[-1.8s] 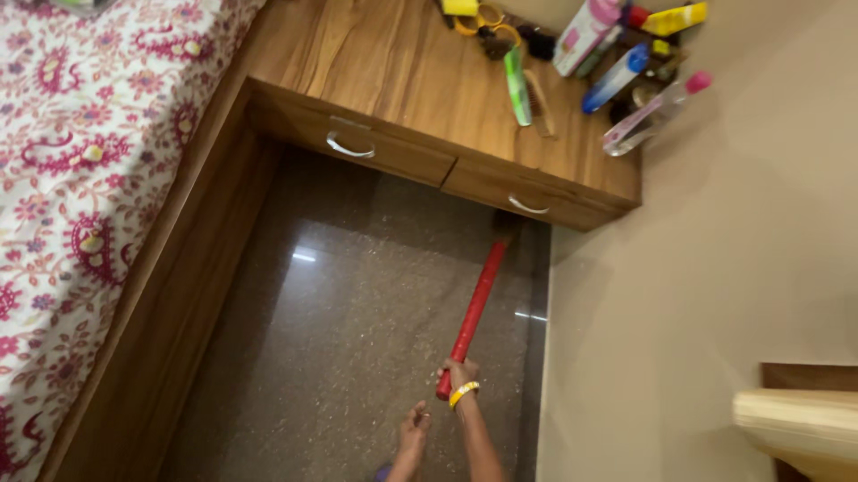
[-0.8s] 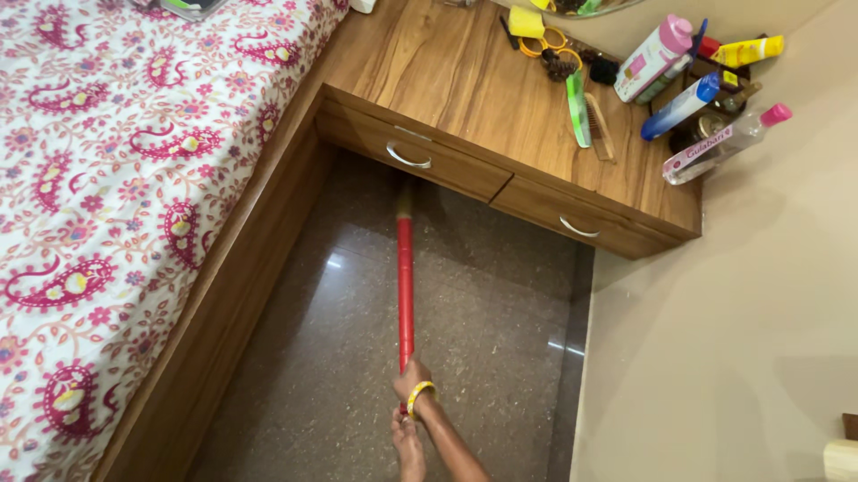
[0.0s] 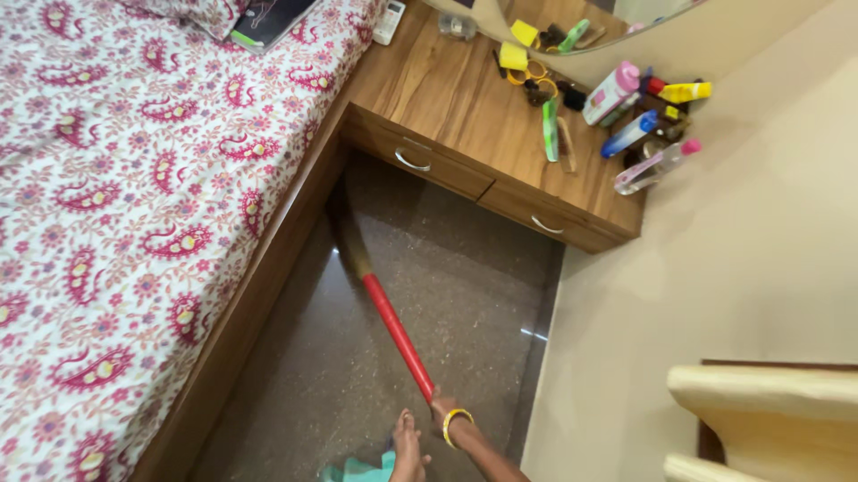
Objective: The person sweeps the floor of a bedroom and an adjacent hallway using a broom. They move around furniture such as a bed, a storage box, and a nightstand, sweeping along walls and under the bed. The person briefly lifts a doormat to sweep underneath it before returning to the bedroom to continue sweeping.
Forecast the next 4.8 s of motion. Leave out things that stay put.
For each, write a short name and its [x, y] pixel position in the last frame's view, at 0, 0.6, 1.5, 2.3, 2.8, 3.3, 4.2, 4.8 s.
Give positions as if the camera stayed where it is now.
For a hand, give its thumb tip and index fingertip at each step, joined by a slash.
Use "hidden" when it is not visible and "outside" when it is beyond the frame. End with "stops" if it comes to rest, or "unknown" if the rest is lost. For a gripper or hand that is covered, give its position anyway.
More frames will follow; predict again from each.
grass broom with red handle: [379, 297] [477, 348] [356, 384] outside outside [368, 469] outside outside
left hand: [409, 407]/[407, 401] [430, 440]/[432, 433] outside outside outside outside outside outside
right hand: [428, 396]/[434, 389] outside/[498, 474] outside/[426, 471] outside outside outside outside outside

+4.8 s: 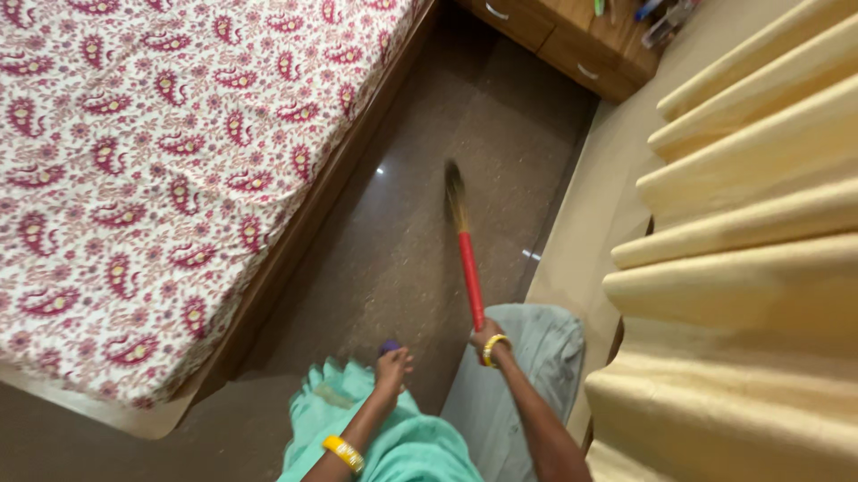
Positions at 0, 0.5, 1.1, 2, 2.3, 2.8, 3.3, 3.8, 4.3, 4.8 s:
grass broom with red handle: [466, 249] [430, 255] [440, 250] [344, 350] [385, 345] [350, 364] [364, 352] [296, 425] outside outside
left hand: [408, 346]/[410, 346] [440, 332]/[440, 329] [437, 345]/[438, 341] [347, 431]/[354, 424] [352, 443]/[358, 435] [353, 456]/[358, 446] [352, 467]/[358, 457] outside outside outside
right hand: [474, 338]/[478, 331] [483, 350]/[480, 333] [473, 330]/[474, 317] [416, 459]/[410, 425] [422, 472]/[424, 450] [400, 473]/[407, 449] [392, 427]/[396, 445] outside outside outside

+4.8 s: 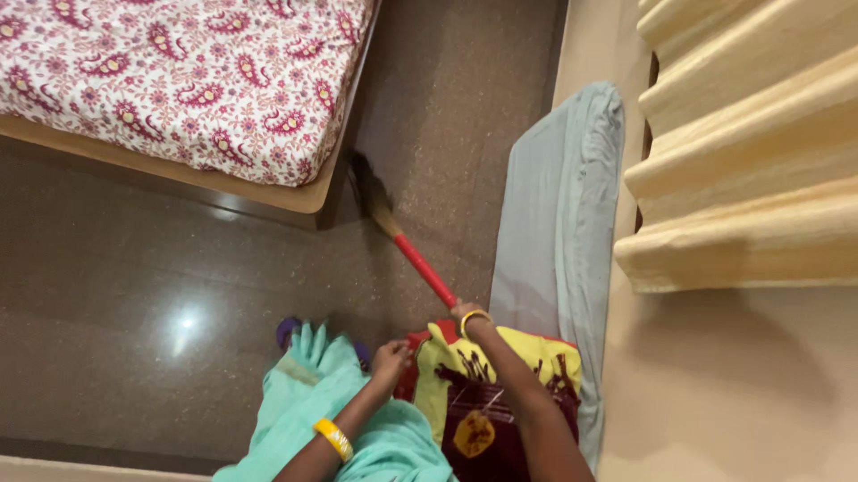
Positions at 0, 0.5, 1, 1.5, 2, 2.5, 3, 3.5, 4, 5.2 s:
grass broom with red handle: [406, 246] [392, 283] [345, 316] [324, 323] [258, 312] [162, 295] [145, 299] [139, 312] [55, 265] outside
left hand: [407, 345]/[411, 340] [409, 367]/[408, 357] [328, 392]/[337, 378] [276, 377]/[289, 363] [173, 322]/[188, 313] [60, 334]/[82, 331] [50, 353]/[72, 349] [53, 370]/[74, 366] outside outside
right hand: [453, 313]/[456, 300] [445, 349]/[452, 337] [385, 384]/[392, 377] [361, 413]/[364, 392] [254, 422]/[270, 398] [96, 392]/[122, 378] [98, 420]/[129, 405] [70, 414]/[96, 401] outside/[2, 355] outside

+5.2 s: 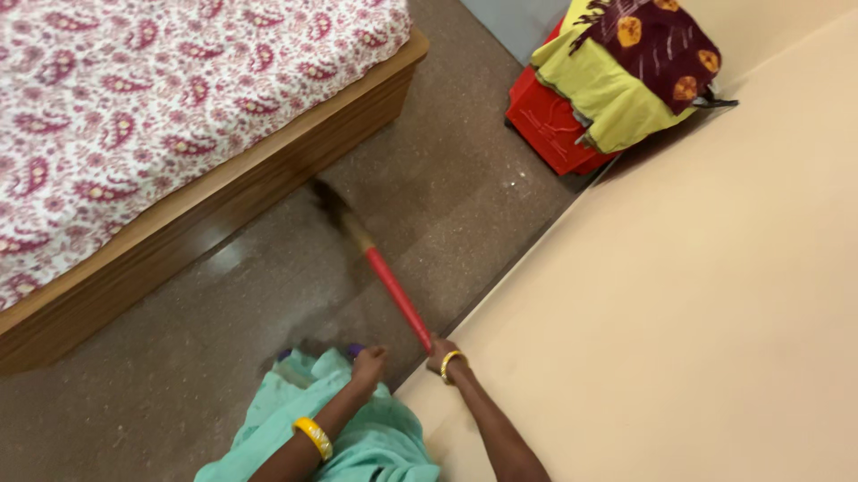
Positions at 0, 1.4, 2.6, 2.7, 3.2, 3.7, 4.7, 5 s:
grass broom with red handle: [378, 262] [316, 321] [373, 297] [392, 299] [389, 287] [310, 313] [277, 390] [276, 366]
left hand: [387, 349]/[390, 347] [271, 402]/[280, 398] [323, 399]/[328, 397] [329, 396]/[336, 393] [336, 406]/[340, 401] [308, 412]/[314, 407] [188, 481]/[199, 476] [223, 477]/[233, 467]
right hand: [435, 357]/[432, 343] [288, 425]/[300, 409] [348, 411]/[355, 400] [358, 407]/[365, 395] [365, 370]/[375, 359] [329, 421]/[334, 401] outside outside/[255, 474]

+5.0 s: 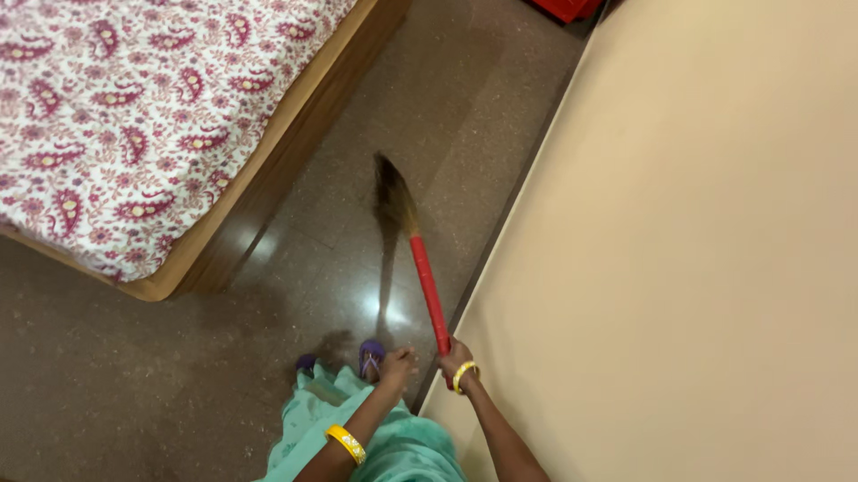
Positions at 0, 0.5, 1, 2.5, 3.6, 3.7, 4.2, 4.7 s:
grass broom with red handle: [420, 254] [457, 276] [496, 252] [361, 350] [431, 356] [445, 371] [391, 366] [450, 317]
left hand: [417, 349]/[417, 345] [428, 362]/[432, 366] [439, 358]/[438, 354] [367, 461]/[373, 454] [397, 445]/[400, 434] [395, 444]/[400, 435] [391, 446]/[395, 440] [387, 442]/[390, 439]
right hand: [438, 358]/[439, 342] [431, 348]/[436, 348] [473, 333]/[477, 330] [456, 450]/[447, 418] [427, 459]/[432, 452] [425, 453]/[431, 452] [396, 469]/[399, 468] [436, 418]/[441, 409]

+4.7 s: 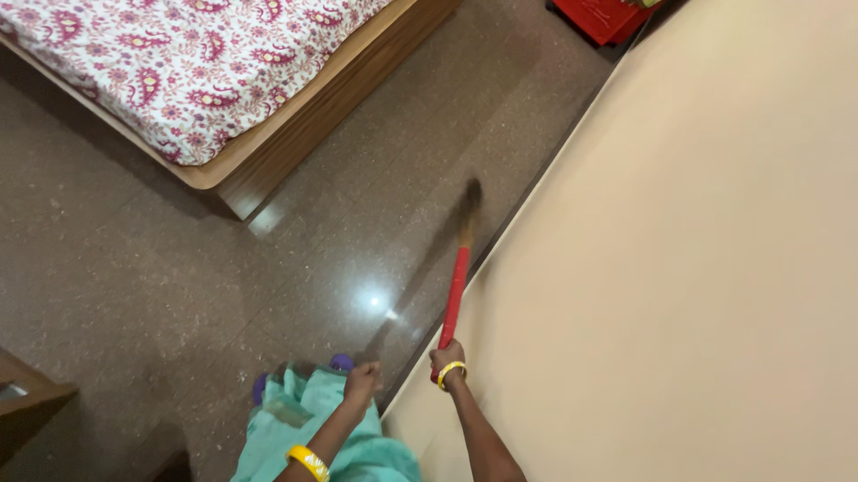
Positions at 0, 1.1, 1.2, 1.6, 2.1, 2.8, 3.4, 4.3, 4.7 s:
grass broom with red handle: [461, 264] [481, 256] [475, 254] [444, 250] [356, 303] [263, 373] [281, 387] [268, 427] [271, 453]
dark wooden door with metal handle: [174, 470] [174, 470] [174, 470] [174, 470] [174, 470] [174, 470] outside outside outside
left hand: [383, 361]/[385, 362] [416, 354]/[417, 348] [417, 353]/[419, 349] [423, 352]/[427, 352] [373, 386]/[378, 384] [232, 459]/[210, 447] outside outside outside
right hand: [431, 350]/[437, 345] [461, 338]/[468, 334] [463, 334]/[468, 329] [464, 335]/[464, 326] [410, 386]/[409, 375] [338, 440]/[340, 424] [355, 441]/[353, 425] [358, 458]/[357, 442] [367, 472]/[366, 459]

